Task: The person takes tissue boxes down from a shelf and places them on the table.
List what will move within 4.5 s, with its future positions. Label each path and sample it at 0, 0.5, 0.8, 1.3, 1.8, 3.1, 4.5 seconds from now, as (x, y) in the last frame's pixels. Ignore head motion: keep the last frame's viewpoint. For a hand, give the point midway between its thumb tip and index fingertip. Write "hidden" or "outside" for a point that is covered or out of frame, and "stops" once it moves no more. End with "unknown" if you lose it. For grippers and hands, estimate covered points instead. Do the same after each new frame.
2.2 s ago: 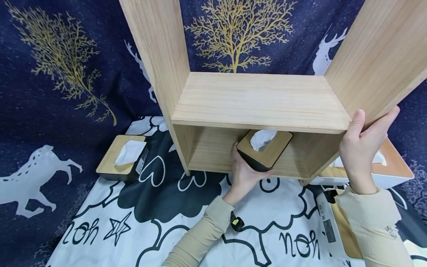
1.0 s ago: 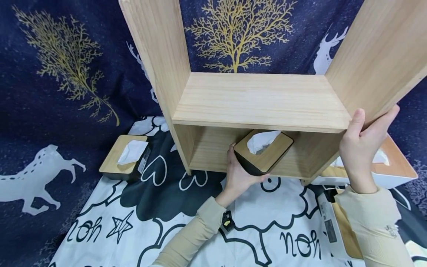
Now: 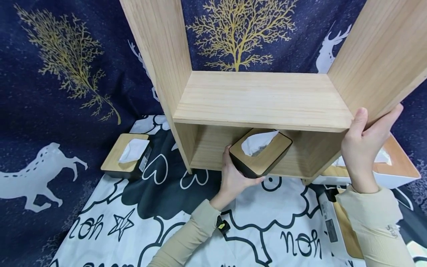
black tissue box with wooden lid: (260, 152) (258, 152) (254, 153) (249, 155) (242, 160) (215, 177) (184, 202)
left hand: (247, 159) (244, 160) (241, 160) (232, 164) (225, 170) (198, 189) (164, 216)

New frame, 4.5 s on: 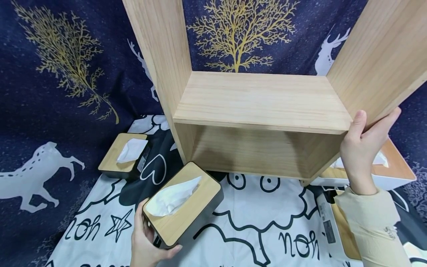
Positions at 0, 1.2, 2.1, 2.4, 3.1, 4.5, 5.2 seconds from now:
black tissue box with wooden lid: (183, 203) (141, 194) (149, 163) (152, 157) (159, 153) (160, 156) (160, 156)
left hand: (162, 217) (123, 210) (139, 175) (145, 168) (152, 162) (154, 168) (154, 169)

